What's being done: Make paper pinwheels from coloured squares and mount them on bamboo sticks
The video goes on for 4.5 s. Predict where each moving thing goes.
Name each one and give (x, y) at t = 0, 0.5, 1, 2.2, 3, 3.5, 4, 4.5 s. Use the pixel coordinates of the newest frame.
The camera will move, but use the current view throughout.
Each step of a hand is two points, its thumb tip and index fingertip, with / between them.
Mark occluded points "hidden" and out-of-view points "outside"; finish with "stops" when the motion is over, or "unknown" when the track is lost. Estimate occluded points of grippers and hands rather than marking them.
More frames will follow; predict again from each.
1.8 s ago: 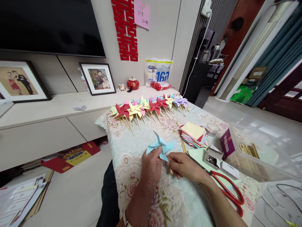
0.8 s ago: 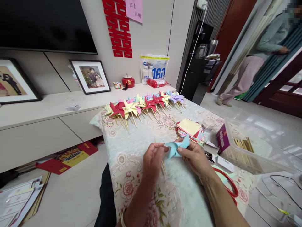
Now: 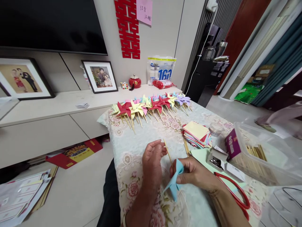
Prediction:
light blue paper pinwheel: (175, 179) (181, 179) (184, 165) stops
bamboo stick: (168, 152) (164, 163) (176, 154) (182, 158) stops
left hand: (161, 144)/(161, 143) (167, 146)/(165, 146) (178, 154)/(176, 153) (180, 158)/(182, 160) (180, 157)/(179, 160) (181, 157)/(180, 161) (181, 158)/(181, 162) (180, 161)/(182, 163)
right hand: (175, 183)/(176, 181) (180, 180)/(180, 178) (186, 160)/(184, 161) (184, 160)/(184, 161) (184, 161)/(183, 161) (186, 160)/(184, 162) (186, 159)/(184, 161) (185, 159)/(185, 159)

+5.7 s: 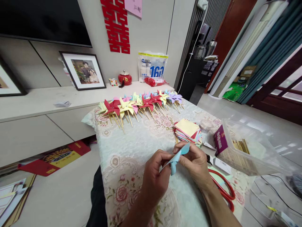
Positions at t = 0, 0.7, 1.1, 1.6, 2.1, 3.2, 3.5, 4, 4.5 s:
light blue paper pinwheel: (176, 158) (176, 155) (165, 149) (165, 148) (166, 148) (140, 136) (143, 131) (142, 105) (138, 103)
bamboo stick: hidden hidden (160, 178) (162, 176) (163, 176) (151, 155) (152, 151) (148, 119) (145, 116)
left hand: (171, 162)/(175, 163) (174, 162)/(171, 164) (169, 157)/(167, 156) (169, 157)/(168, 152) (170, 156)/(169, 149) unknown
right hand: (176, 155)/(177, 147) (175, 155)/(173, 146) (179, 144)/(175, 136) (175, 147)/(169, 144) (170, 151)/(172, 135) (152, 168)/(157, 173) (151, 160)/(156, 164) (149, 125)/(150, 129) (145, 121)/(146, 124)

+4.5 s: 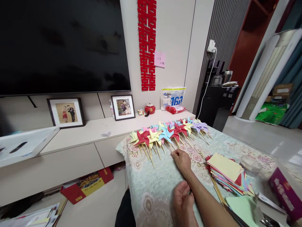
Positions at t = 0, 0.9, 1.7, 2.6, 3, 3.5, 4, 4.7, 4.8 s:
light blue paper pinwheel: (166, 134) (160, 137) (163, 133) stops
bamboo stick: (173, 147) (167, 149) (169, 146) stops
pale yellow paper square: (225, 166) (225, 166) (225, 166) (225, 166) (225, 166) (225, 166) (225, 166) (224, 160) (224, 159)
left hand: (190, 194)/(185, 183) (191, 193)/(186, 183) (192, 194)/(187, 184) (192, 186)/(190, 180) (202, 185)/(200, 175) (231, 191)/(232, 178) (231, 194)/(228, 179) (229, 188)/(226, 168) (228, 187)/(225, 167)
right hand: (173, 153)/(174, 157) (172, 154)/(171, 155) (172, 154)/(171, 155) (195, 201)/(190, 201) (242, 176)/(234, 172) (240, 179)/(232, 176) (240, 178)/(230, 176) (245, 175)/(235, 164) (245, 175)/(235, 164)

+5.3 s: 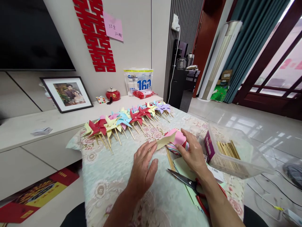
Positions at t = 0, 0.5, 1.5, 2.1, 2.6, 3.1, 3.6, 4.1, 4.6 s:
pale yellow paper square: (166, 141) (151, 168) (149, 195) (148, 185) stops
left hand: (155, 159)/(159, 144) (132, 201)/(143, 183) (137, 204)/(145, 199) (141, 195)/(139, 200) (140, 188)/(137, 192) (139, 190)/(143, 182) (144, 205)/(151, 194) (143, 210)/(149, 197) (137, 216)/(145, 197)
right hand: (178, 143)/(180, 129) (163, 166)/(153, 156) (161, 190)/(154, 197) (155, 193)/(152, 190) (158, 186)/(153, 169) (158, 187)/(153, 189) (158, 190)/(156, 193) (160, 206)/(151, 198) (160, 211)/(149, 201)

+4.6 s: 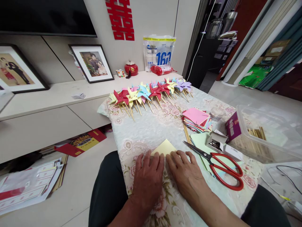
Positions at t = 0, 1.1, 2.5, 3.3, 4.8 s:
pale yellow paper square: (165, 149) (165, 150) (168, 161) (166, 158) (163, 157)
left hand: (157, 166)/(164, 156) (162, 172)/(167, 161) (154, 170)/(164, 173) (160, 165)/(163, 162) (161, 171)/(165, 163)
right hand: (176, 167)/(167, 159) (179, 158)/(173, 161) (177, 158)/(171, 161) (171, 165)/(165, 160) (171, 158)/(163, 153)

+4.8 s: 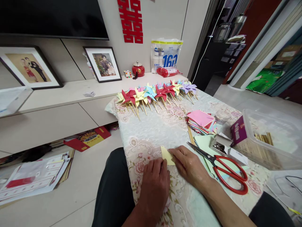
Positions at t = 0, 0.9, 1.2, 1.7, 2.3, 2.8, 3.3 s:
pale yellow paper square: (167, 156) (167, 154) (167, 155) (167, 155) (168, 155) (168, 166) (165, 175)
left hand: (164, 170)/(168, 162) (167, 177)/(168, 163) (168, 178)/(168, 164) (167, 179)/(167, 165) (159, 174)/(165, 162) (165, 173)/(163, 152) (163, 175)/(160, 175)
right hand: (175, 157)/(167, 152) (172, 172)/(167, 168) (174, 177)/(167, 165) (179, 169)/(173, 167) (180, 163)/(176, 166) (183, 165)/(178, 169) (220, 168)/(215, 164)

